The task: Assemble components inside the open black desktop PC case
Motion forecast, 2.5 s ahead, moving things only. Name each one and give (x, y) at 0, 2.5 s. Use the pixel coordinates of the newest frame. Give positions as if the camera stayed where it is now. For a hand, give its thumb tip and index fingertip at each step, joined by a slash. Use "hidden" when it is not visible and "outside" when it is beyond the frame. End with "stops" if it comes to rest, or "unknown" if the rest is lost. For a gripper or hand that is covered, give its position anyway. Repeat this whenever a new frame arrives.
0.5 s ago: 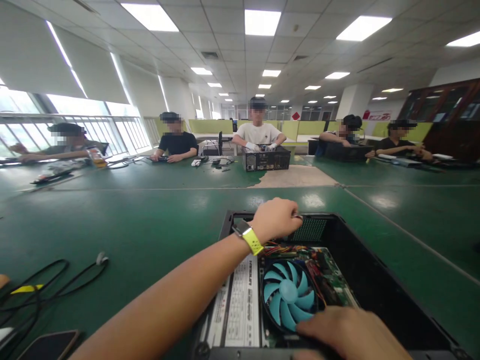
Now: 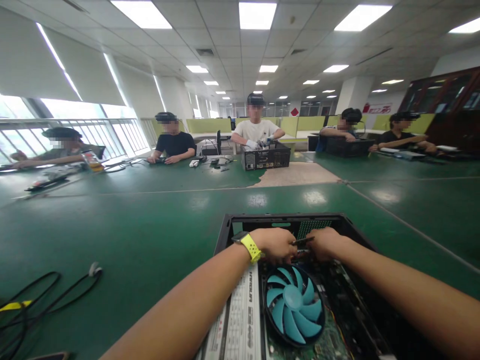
green RAM stick: (302, 241) (221, 232)
left hand: (294, 251)/(292, 259) (225, 226)/(217, 237)
right hand: (320, 261)/(312, 256) (263, 305)/(290, 283)

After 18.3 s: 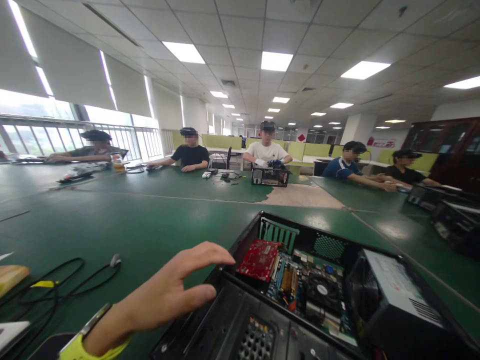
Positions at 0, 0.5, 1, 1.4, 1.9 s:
left hand: (213, 295)/(230, 268) (229, 346)/(254, 287) (293, 308)/(291, 313) (305, 340)/(294, 325) (329, 303)/(322, 294)

